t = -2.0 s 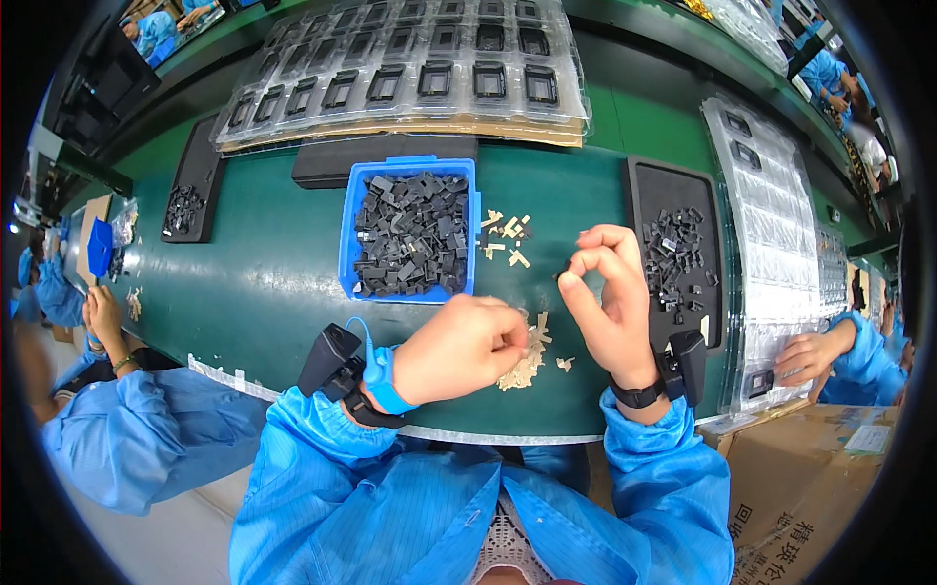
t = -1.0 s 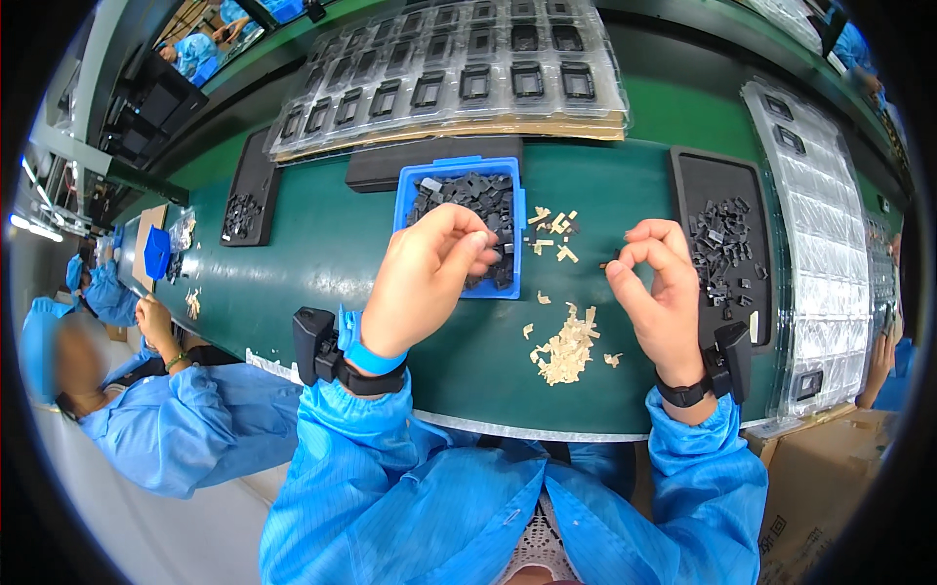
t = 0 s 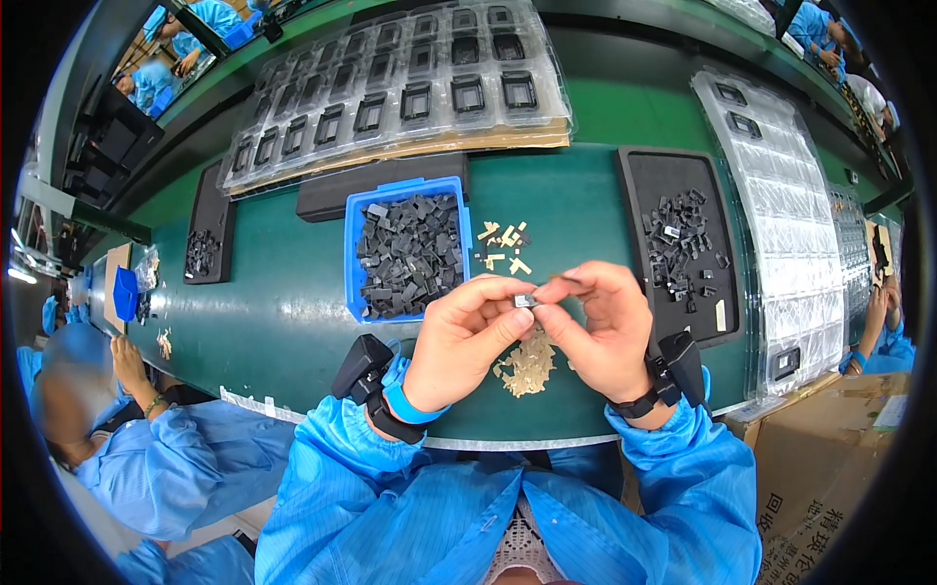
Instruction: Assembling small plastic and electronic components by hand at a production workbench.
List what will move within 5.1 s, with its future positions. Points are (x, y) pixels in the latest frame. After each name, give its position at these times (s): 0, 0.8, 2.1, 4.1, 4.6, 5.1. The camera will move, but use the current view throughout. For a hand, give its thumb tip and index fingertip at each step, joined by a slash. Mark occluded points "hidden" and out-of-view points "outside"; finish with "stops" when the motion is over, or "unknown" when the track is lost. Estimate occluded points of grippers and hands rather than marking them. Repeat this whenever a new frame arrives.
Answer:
thin black adhesive strip: (572, 279) (562, 265) (535, 292) (530, 295) stops
left hand: (526, 319)/(534, 291) (512, 308)/(524, 300) (508, 302)/(506, 298) unknown
right hand: (544, 309)/(564, 267) (533, 324)/(546, 264) (536, 307)/(550, 302) (539, 309)/(550, 305) (536, 308)/(548, 302) (537, 304)/(536, 292)

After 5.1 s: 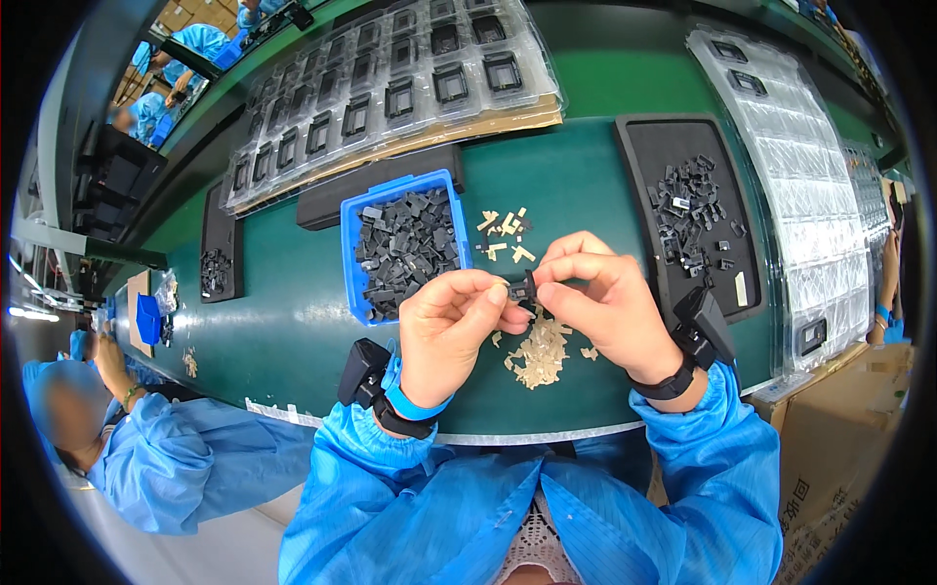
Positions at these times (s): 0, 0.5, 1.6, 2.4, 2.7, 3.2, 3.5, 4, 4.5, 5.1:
small black plastic housing: (520, 291) (522, 299) (522, 285) (535, 308) (540, 313) (530, 310) (569, 295) hidden hidden hidden
left hand: (496, 289)/(500, 283) (499, 299)/(508, 288) (494, 288)/(512, 282) (518, 317)/(513, 288) (520, 322)/(496, 281) (517, 313)/(484, 270) (517, 304)/(490, 261) (470, 276)/(449, 243) stops
right hand: (539, 293)/(538, 280) (541, 300)/(533, 308) (523, 303)/(538, 292) (538, 293)/(537, 309) (536, 288)/(542, 309) (546, 311)/(540, 303) (592, 281)/(592, 281) (573, 246)/(581, 236) (534, 251)/(534, 241) (538, 256)/(534, 246)

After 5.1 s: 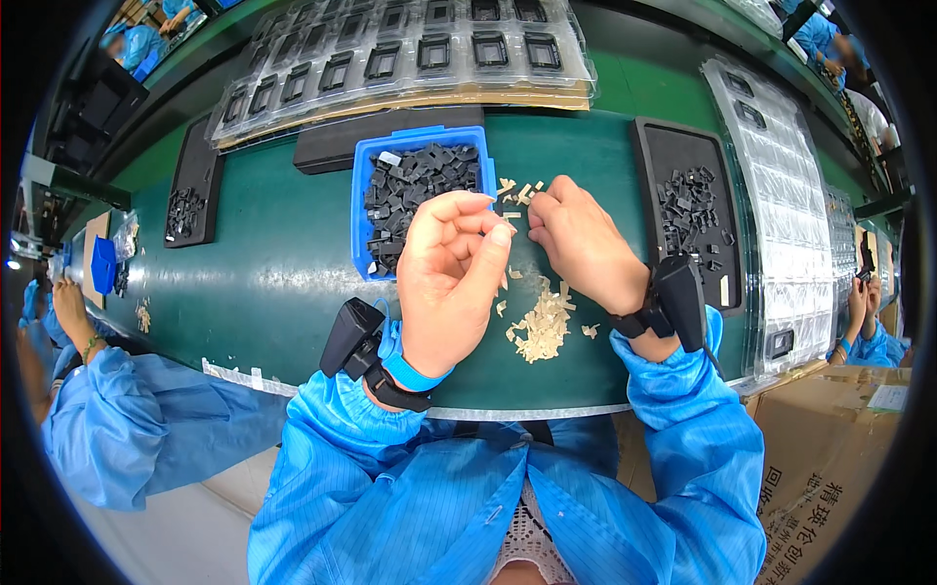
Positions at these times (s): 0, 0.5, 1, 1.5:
left hand: (500, 232)/(483, 198) (501, 233)/(484, 202) (501, 233)/(485, 206) (525, 247)/(525, 222)
right hand: (544, 233)/(542, 223) (547, 235)/(544, 218) (545, 197)/(551, 182) (564, 202)/(568, 196)

